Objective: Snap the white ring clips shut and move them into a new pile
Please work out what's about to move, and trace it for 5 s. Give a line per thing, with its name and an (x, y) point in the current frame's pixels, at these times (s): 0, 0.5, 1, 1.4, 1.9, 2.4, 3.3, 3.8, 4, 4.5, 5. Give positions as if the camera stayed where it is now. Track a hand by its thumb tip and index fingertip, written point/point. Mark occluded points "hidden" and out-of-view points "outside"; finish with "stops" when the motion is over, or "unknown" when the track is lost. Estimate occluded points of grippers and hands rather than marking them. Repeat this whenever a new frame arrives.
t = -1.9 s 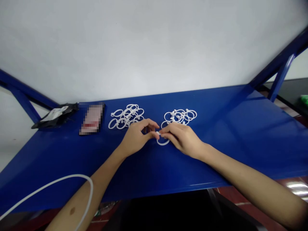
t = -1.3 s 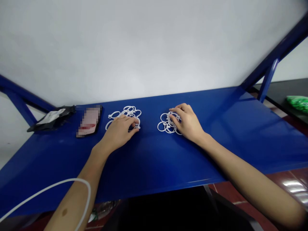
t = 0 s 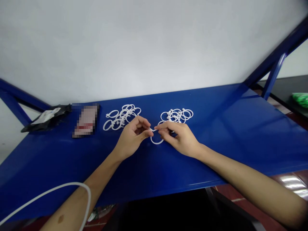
white ring clip: hidden hidden (143, 123) (159, 130) (161, 137) (162, 136) hidden hidden hidden hidden hidden
white ring clip: hidden hidden hidden hidden hidden hidden hidden (135, 116) (148, 120) (155, 129) (161, 127)
left hand: (156, 132)/(148, 127) (155, 130)/(150, 129) (145, 127)/(144, 127) (151, 131)/(156, 135) (157, 133)/(153, 125) (155, 130)/(152, 130) (124, 113)/(130, 112) (138, 118)/(137, 119) (145, 120)/(146, 122) (152, 126)/(155, 123) (156, 128)/(155, 126)
right hand: (159, 131)/(155, 130) (160, 132)/(157, 133) (172, 113)/(168, 108) (161, 127)/(157, 122) (161, 131)/(157, 131) (161, 131)/(160, 132) (166, 122)/(166, 124) (171, 115)/(170, 113) (167, 122)/(163, 114) (160, 132)/(161, 135) (164, 127)/(160, 119)

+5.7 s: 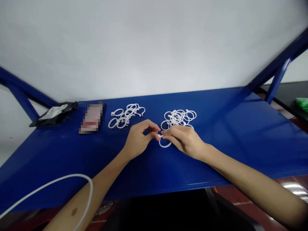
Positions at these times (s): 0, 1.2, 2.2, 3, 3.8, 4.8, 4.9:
white ring clip: hidden (163, 130) (166, 129) (162, 126) (167, 136) stops
white ring clip: hidden (161, 141) (153, 131) hidden (143, 123) hidden hidden
left hand: (160, 131)/(159, 131) (160, 125)/(161, 126) (160, 135)/(158, 125) (159, 124)/(158, 128) (164, 130)/(160, 130) stops
right hand: (166, 137)/(163, 138) (166, 130)/(159, 122) (170, 124)/(164, 122) (165, 136)/(162, 135) (166, 130)/(167, 131) (165, 130)/(165, 133) (167, 131)/(165, 133)

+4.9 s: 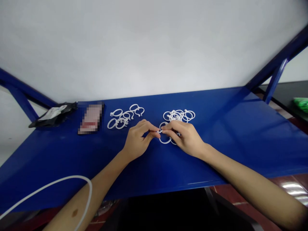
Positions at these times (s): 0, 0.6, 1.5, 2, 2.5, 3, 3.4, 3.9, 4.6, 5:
white ring clip: hidden hidden (157, 139) (160, 126) (162, 126) (164, 133) (163, 136) (162, 139) hidden hidden
white ring clip: (139, 112) (139, 112) (139, 112) (139, 112) (139, 112) (139, 112) (139, 112) (139, 112) (145, 119) (160, 131)
white ring clip: (134, 108) (134, 108) (134, 108) (134, 108) (134, 108) (134, 108) (134, 108) (134, 108) (142, 114) (144, 116)
left hand: (160, 131)/(159, 132) (158, 129)/(155, 129) (158, 129)/(157, 130) (157, 123)/(156, 127) (156, 123)/(155, 126) (160, 130)/(159, 129) (159, 129)/(158, 130) (158, 129)/(156, 133) (149, 123)/(151, 119) (152, 123)/(155, 122)
right hand: (165, 130)/(163, 133) (164, 130)/(162, 131) (161, 135)/(159, 131) (164, 131)/(160, 130) (166, 130)/(163, 120) (165, 128)/(163, 127) (165, 130)/(162, 131) (162, 133)/(160, 135) (173, 116)/(171, 110) (163, 130)/(159, 124)

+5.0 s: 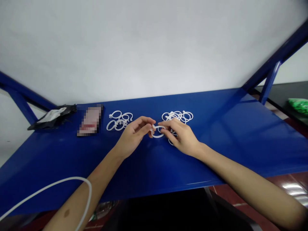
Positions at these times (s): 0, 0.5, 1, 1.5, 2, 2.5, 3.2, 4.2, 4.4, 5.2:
white ring clip: (143, 118) (146, 121) (149, 124) (151, 125) (160, 130) (160, 129) (160, 140) hidden hidden hidden
white ring clip: (128, 117) (128, 117) (128, 117) (128, 117) (128, 117) (128, 117) (128, 117) (131, 117) (143, 116) (161, 135)
left hand: (151, 125)/(154, 123) (158, 129)/(155, 128) (158, 130)/(155, 130) (152, 127)/(151, 129) (154, 126)/(155, 129) (157, 128)/(157, 126) (158, 130)/(154, 130) (134, 121)/(133, 122) (142, 121)/(143, 121) (150, 128)/(159, 131)
right hand: (162, 131)/(158, 125) (161, 134)/(158, 131) (162, 134)/(159, 135) (175, 113)/(173, 107) (162, 131)/(158, 129) (158, 138)/(159, 136) (162, 135)/(162, 138) (174, 113)/(173, 111) (172, 116)/(170, 111) (163, 130)/(158, 126)

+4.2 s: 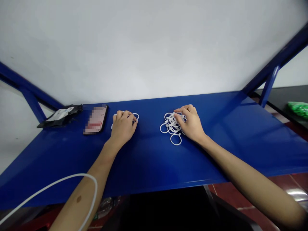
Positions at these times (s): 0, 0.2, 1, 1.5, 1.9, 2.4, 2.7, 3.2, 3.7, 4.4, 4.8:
white ring clip: (135, 117) (146, 116) (164, 133) (163, 137) (164, 139) hidden hidden hidden hidden hidden hidden
white ring clip: hidden hidden hidden hidden hidden hidden (137, 119) (162, 129) (167, 132) (167, 137) (167, 138)
left hand: (137, 121)/(136, 122) (145, 121)/(146, 121) (153, 128)/(162, 130) (162, 130)/(159, 127) (161, 131)/(158, 133) (136, 120)/(132, 119) (142, 118)/(140, 117) (158, 124)/(153, 130) (163, 133)/(160, 129) (162, 132)/(160, 131) (162, 131)/(160, 133)
right hand: (176, 114)/(175, 112) (174, 116)/(172, 112) (165, 129)/(161, 126) (163, 133)/(161, 133) (163, 135)/(161, 137) (176, 115)/(172, 112) (173, 118)/(171, 113) (165, 132)/(163, 130) (168, 127)/(164, 126) (165, 132)/(164, 133) (164, 131)/(163, 133)

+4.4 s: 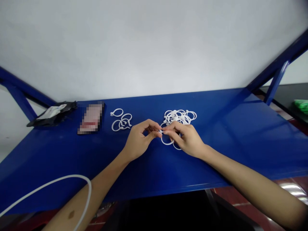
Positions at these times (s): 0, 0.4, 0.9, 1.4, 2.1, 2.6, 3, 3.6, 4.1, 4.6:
white ring clip: (167, 138) (168, 139) (169, 139) (169, 140) (174, 121) hidden hidden hidden hidden hidden
white ring clip: (117, 112) (117, 112) (117, 112) (117, 112) (118, 114) (119, 114) (155, 122) (163, 128) (162, 141) (163, 137)
left hand: (162, 132)/(160, 131) (163, 131)/(161, 133) (164, 132)/(163, 133) (163, 132)/(163, 135) (134, 112)/(135, 109) (122, 115)/(122, 118) (151, 120)/(150, 122) (158, 127)/(158, 121) (162, 130)/(159, 130) (161, 127)/(159, 130)
right hand: (165, 132)/(164, 133) (165, 132)/(164, 134) (165, 131)/(166, 134) (165, 133)/(165, 134) (173, 119)/(172, 118) (177, 113)/(175, 111) (167, 129)/(163, 119) (167, 126)/(162, 119) (163, 135)/(162, 138) (166, 132)/(162, 132)

